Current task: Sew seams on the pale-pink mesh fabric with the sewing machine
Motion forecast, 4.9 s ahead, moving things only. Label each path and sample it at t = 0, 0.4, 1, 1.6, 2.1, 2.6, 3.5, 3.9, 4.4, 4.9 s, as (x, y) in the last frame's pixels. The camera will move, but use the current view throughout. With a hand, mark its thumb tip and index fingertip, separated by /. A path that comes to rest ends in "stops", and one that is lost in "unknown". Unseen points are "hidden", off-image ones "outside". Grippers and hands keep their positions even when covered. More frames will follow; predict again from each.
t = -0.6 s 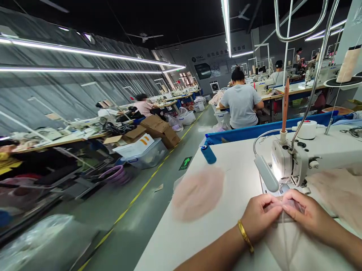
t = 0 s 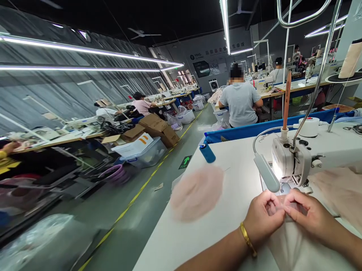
pale-pink mesh fabric piece: (287, 230) (287, 229) (288, 228) (289, 223) (291, 216) (290, 210) (288, 196) (289, 193) (289, 207) (289, 208)
left hand: (285, 214)/(277, 210) (285, 215)/(277, 212) (285, 211)/(280, 215) (281, 209)/(284, 216) (285, 213)/(285, 206) (286, 211)/(285, 202) unknown
right hand: (284, 205)/(289, 215) (285, 206)/(290, 216) (287, 205)/(292, 214) (286, 200)/(286, 204) (293, 199)/(285, 199) (294, 195)/(285, 194) (298, 193)/(293, 198) (297, 190)/(290, 195) (296, 208)/(302, 221) (294, 216)/(301, 221)

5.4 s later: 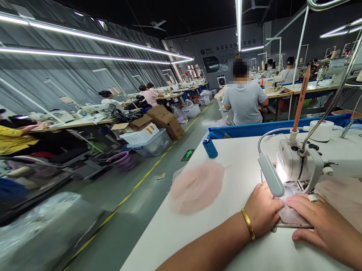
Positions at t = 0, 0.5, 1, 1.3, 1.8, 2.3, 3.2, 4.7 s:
pale-pink mesh fabric piece: (288, 209) (287, 197) (287, 198) (288, 207) (289, 210) (289, 208) (286, 199) (290, 215)
left hand: (280, 210)/(280, 211) (277, 201)/(282, 209) (282, 202)/(281, 207) (286, 211)/(281, 215) (281, 217)/(283, 220) (280, 215)/(280, 221) (278, 202)/(277, 206) (286, 221)/(282, 220)
right hand: (292, 227)/(286, 209) (296, 200)/(292, 208) (297, 202)/(292, 206) (295, 213)/(298, 222) (293, 223)/(298, 226) (294, 217)/(290, 214) (294, 206)/(287, 198) (303, 213)/(292, 215)

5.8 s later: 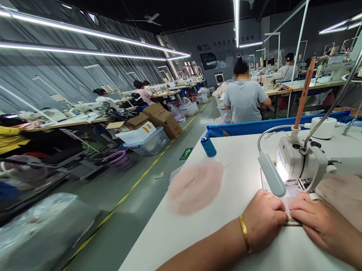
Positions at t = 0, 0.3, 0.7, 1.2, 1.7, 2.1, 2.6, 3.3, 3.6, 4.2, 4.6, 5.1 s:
pale-pink mesh fabric piece: (288, 209) (287, 207) (284, 196) (278, 195) (266, 223) (272, 226) (283, 223) stops
left hand: (283, 220)/(284, 225) (281, 210)/(280, 214) (280, 199)/(279, 203) (280, 210)/(272, 193) (260, 195)/(259, 194) (268, 205)/(264, 201) (273, 209)/(277, 211) (278, 208)/(287, 204) stops
right hand: (304, 218)/(290, 222) (302, 211)/(287, 211) (301, 202)/(285, 193) (299, 207)/(283, 199) (287, 255)/(272, 255) (296, 261)/outside (290, 214)/(285, 205) (291, 211)/(288, 218) (291, 211)/(288, 218) (292, 209)/(287, 209) (293, 210)/(287, 207) (293, 210)/(289, 212)

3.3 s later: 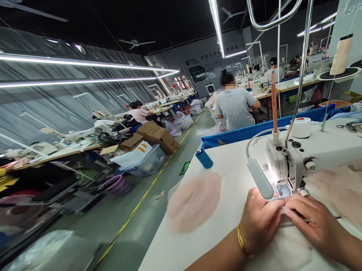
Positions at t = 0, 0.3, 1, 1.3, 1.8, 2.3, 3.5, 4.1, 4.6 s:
pale-pink mesh fabric piece: (284, 226) (284, 226) (284, 223) (284, 223) (284, 224) (286, 227) (301, 237) (292, 217) (291, 213)
left hand: (276, 210)/(283, 204) (275, 208)/(283, 204) (277, 208)/(284, 202) (277, 209)/(284, 203) (276, 209)/(284, 204) (278, 213)/(286, 209) (311, 252)/(303, 251) (285, 213)/(286, 218) (283, 212)/(283, 208)
right hand: (288, 211)/(287, 218) (288, 210)/(287, 218) (290, 209)/(285, 209) (290, 210)/(285, 207) (290, 209)/(287, 212) (291, 213)/(287, 218) unknown

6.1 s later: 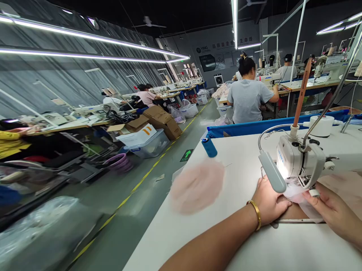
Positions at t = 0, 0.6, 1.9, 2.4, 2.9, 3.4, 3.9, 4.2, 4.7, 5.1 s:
pale-pink mesh fabric piece: (295, 196) (292, 210) (290, 209) (287, 206) (286, 204) (287, 202) (289, 205) (289, 204) (288, 201) (287, 199)
left hand: (290, 202)/(288, 199) (284, 216)/(285, 220) (279, 208)/(280, 211) (277, 203)/(278, 207) (276, 198)/(279, 199) (281, 203)/(274, 194) (288, 228)/(282, 217) (288, 230)/(282, 223) (287, 216)/(285, 212) (286, 211)/(285, 213)
right hand: (303, 194)/(293, 180) (302, 241)/(299, 232) (298, 223)/(291, 211) (297, 217)/(287, 206) (296, 210)/(287, 197) (301, 211)/(291, 196) (301, 214)/(287, 208) (303, 215)/(290, 211) (303, 205)/(289, 202) (303, 210)/(288, 206)

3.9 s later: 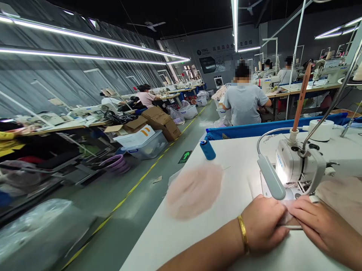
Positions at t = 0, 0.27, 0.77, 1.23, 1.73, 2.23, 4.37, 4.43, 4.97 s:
pale-pink mesh fabric piece: (288, 211) (289, 209) (288, 206) (287, 204) (284, 198) (275, 209) hidden hidden hidden
pale-pink mesh fabric piece: hidden hidden hidden hidden hidden hidden (352, 208) (331, 215) (301, 234)
left hand: (288, 235)/(281, 223) (288, 237)/(281, 229) (286, 222)/(285, 218) (285, 217)/(285, 219) (280, 201)/(279, 206) (263, 210)/(266, 211) unknown
right hand: (301, 220)/(287, 213) (303, 221)/(290, 217) (303, 211)/(289, 207) (303, 215)/(287, 211) (298, 206)/(285, 193) (293, 225)/(281, 208) (358, 239)/(343, 221) (353, 251)/(338, 233) (333, 254)/(320, 231)

